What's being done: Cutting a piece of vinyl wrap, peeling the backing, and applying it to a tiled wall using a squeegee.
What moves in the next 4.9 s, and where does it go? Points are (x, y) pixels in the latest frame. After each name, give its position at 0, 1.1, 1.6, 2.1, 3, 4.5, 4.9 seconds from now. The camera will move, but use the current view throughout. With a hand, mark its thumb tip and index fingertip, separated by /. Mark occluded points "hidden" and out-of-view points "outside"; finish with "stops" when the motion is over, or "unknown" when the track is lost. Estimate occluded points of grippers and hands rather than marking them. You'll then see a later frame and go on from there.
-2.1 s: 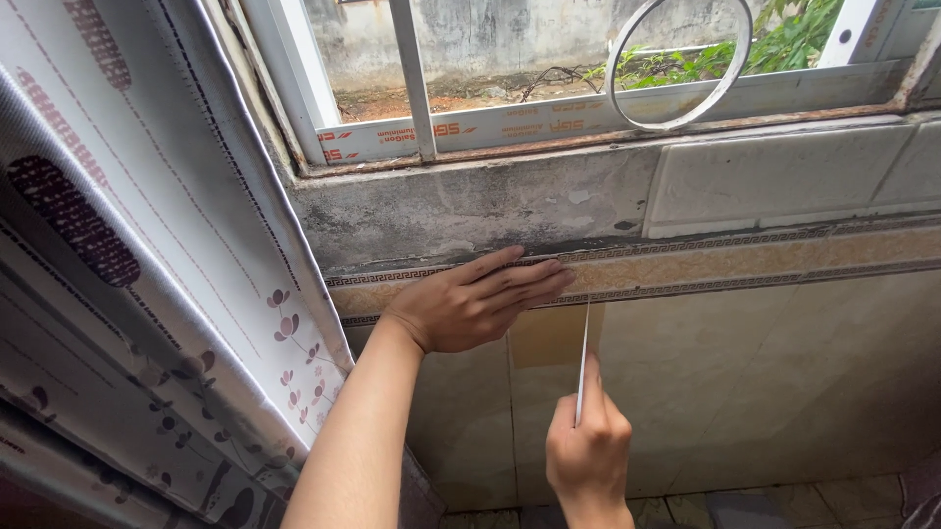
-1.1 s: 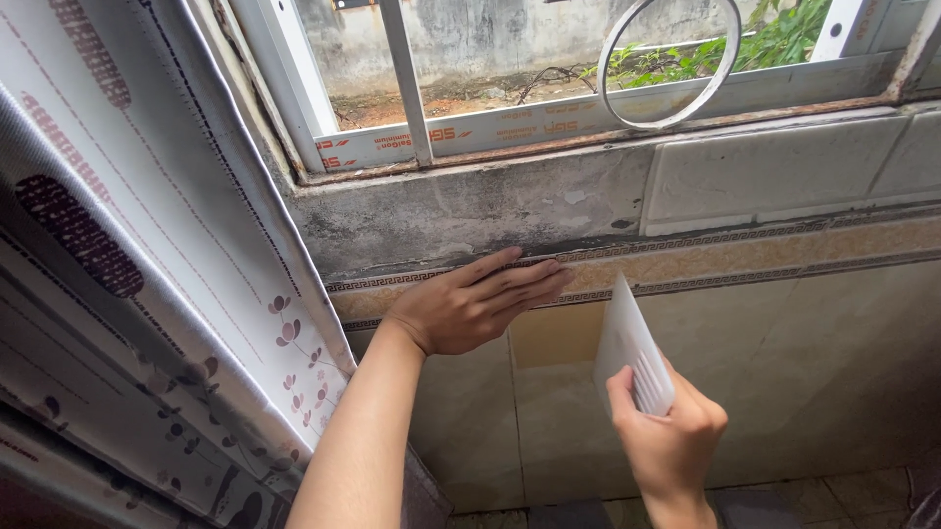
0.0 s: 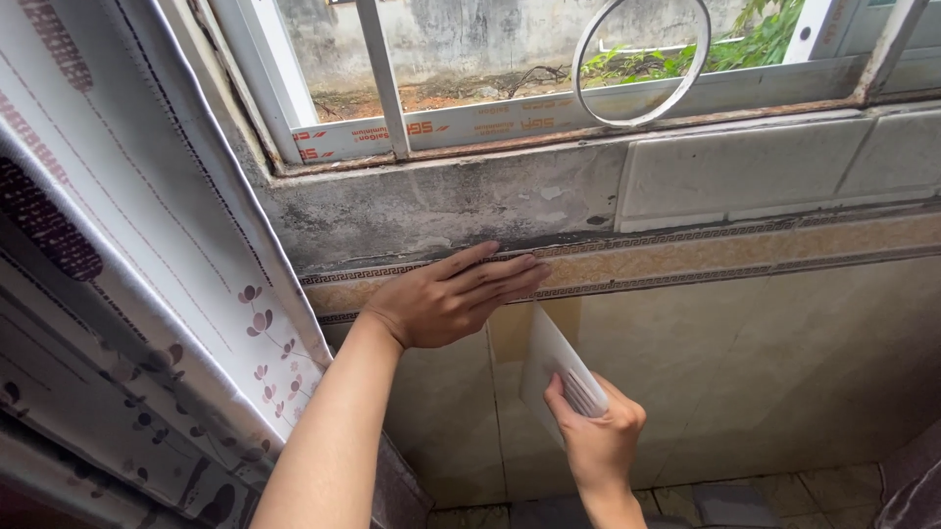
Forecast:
white slotted plastic squeegee: (556, 375) (538, 390) (559, 383) (621, 361) (574, 374) (590, 399) (669, 414)
right hand: (558, 378)/(573, 410) (542, 389)/(555, 391) (561, 380)/(582, 373) (624, 355)/(650, 352) (570, 364)/(591, 368) (604, 387)/(621, 404) (688, 399)/(699, 431)

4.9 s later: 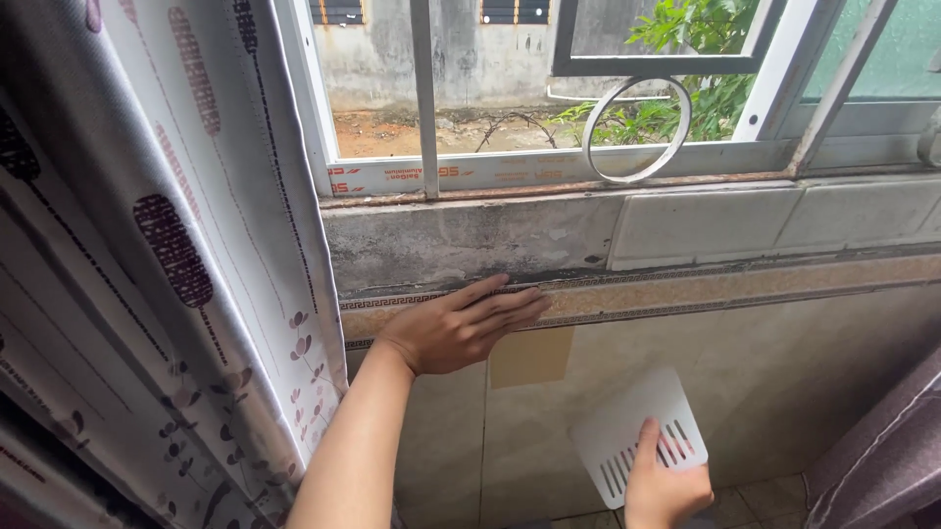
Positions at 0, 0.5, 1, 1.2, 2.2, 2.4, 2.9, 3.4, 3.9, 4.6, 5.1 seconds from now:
white slotted plastic squeegee: (637, 433) (571, 422) (567, 424) (566, 427) (555, 462) (559, 454) (573, 414) (505, 421) (531, 405) (540, 407) (527, 429)
right hand: (654, 419)/(663, 447) (591, 408)/(607, 432) (587, 407)/(598, 434) (584, 414)/(594, 440) (563, 446)/(581, 475) (570, 439)/(584, 468) (583, 400)/(598, 425) (508, 421)/(529, 450) (536, 407)/(553, 443) (543, 407)/(558, 438) (531, 442)/(547, 450)

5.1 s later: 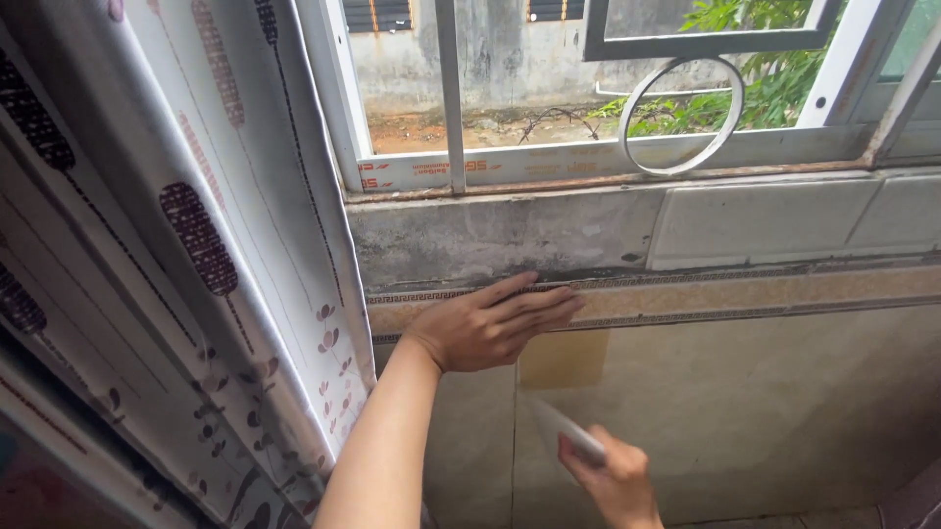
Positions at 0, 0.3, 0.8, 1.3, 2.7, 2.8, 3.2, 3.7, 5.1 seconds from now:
white slotted plastic squeegee: (560, 431) (555, 410) (586, 392) (573, 394) (540, 421) (567, 407) (625, 402) (582, 410) (590, 448)
right hand: (564, 444)/(581, 454) (565, 416)/(599, 442) (588, 388)/(618, 414) (581, 403)/(610, 415) (546, 431)/(558, 440) (571, 405)/(604, 435) (626, 391)/(642, 404) (581, 410)/(597, 408) (596, 436)/(612, 462)

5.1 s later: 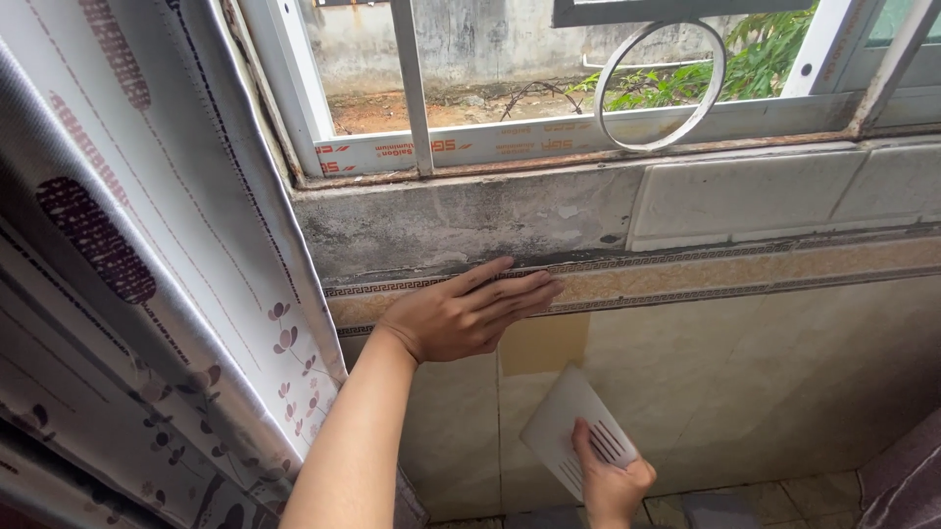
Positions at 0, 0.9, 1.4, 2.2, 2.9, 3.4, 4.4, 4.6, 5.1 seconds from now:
white slotted plastic squeegee: (576, 433) (621, 456) (638, 439) (625, 435) (655, 507) (664, 510) (590, 397) (636, 376) (614, 397)
left hand: (509, 321)/(559, 299) (512, 320)/(560, 294) (514, 320)/(560, 296) (511, 316)/(559, 292) (512, 318)/(559, 295) (512, 321)/(560, 295) (514, 322)/(560, 295) (507, 324)/(558, 300) (469, 414)/(483, 395)
right hand: (582, 421)/(598, 446) (575, 376)/(579, 370) (574, 368)/(580, 371) (575, 369)/(580, 373) (675, 445)/(678, 490) (675, 509)/(682, 493) (599, 373)/(615, 385) (636, 354)/(670, 372) (626, 370)/(640, 357)

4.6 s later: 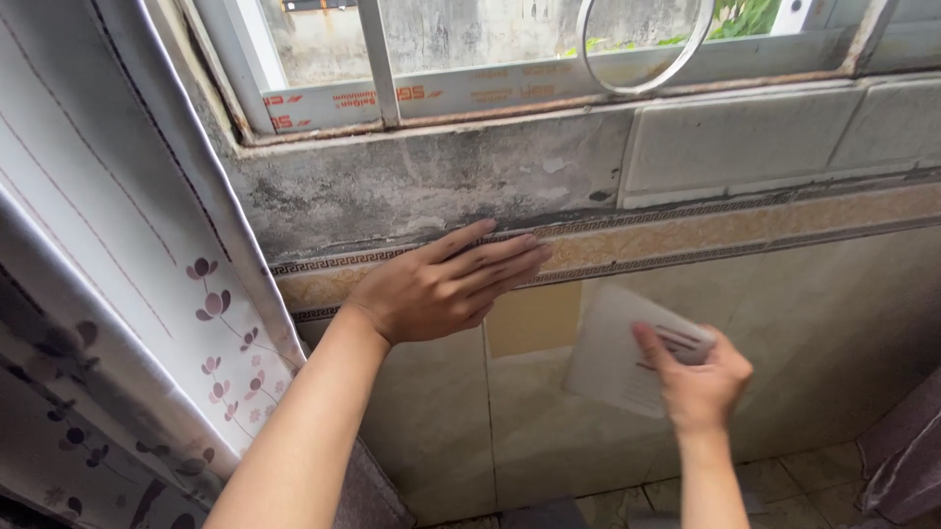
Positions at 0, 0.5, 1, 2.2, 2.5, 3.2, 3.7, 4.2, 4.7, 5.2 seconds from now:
white slotted plastic squeegee: (632, 350) (611, 372) (573, 339) (579, 332) (564, 353) (565, 347) (574, 367) (597, 366) (589, 359) (601, 362)
left hand: (493, 296)/(547, 264) (456, 397)/(470, 374) (403, 382)/(408, 375) (481, 311)/(486, 317) (465, 314)/(473, 294) (473, 304)/(477, 304) (480, 301)/(470, 308) (473, 303)/(466, 308) (487, 321)/(468, 306) (509, 345)/(494, 303)
right hand: (631, 326)/(668, 344) (622, 341)/(636, 327) (575, 310)/(596, 313) (592, 333)/(600, 312) (570, 374)/(561, 344) (572, 370)/(558, 343) (577, 353)/(576, 333) (609, 345)/(619, 335) (604, 340)/(614, 340) (618, 340)/(624, 349)

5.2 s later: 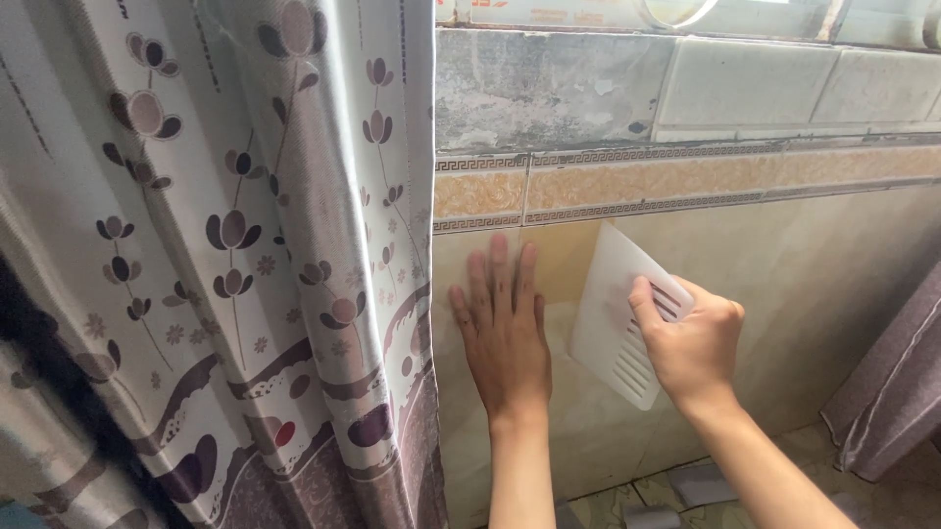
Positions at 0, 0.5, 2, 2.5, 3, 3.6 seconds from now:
white slotted plastic squeegee: (625, 314) (656, 317) (578, 324) (802, 507) outside outside
left hand: (535, 297)/(526, 245) (531, 296)/(527, 246) (505, 317)/(487, 262) (499, 325)/(488, 261) (624, 366)/(597, 417) outside
right hand: (644, 289)/(648, 300) (675, 286)/(677, 302) (586, 296)/(598, 313) (764, 449)/(769, 432) outside outside

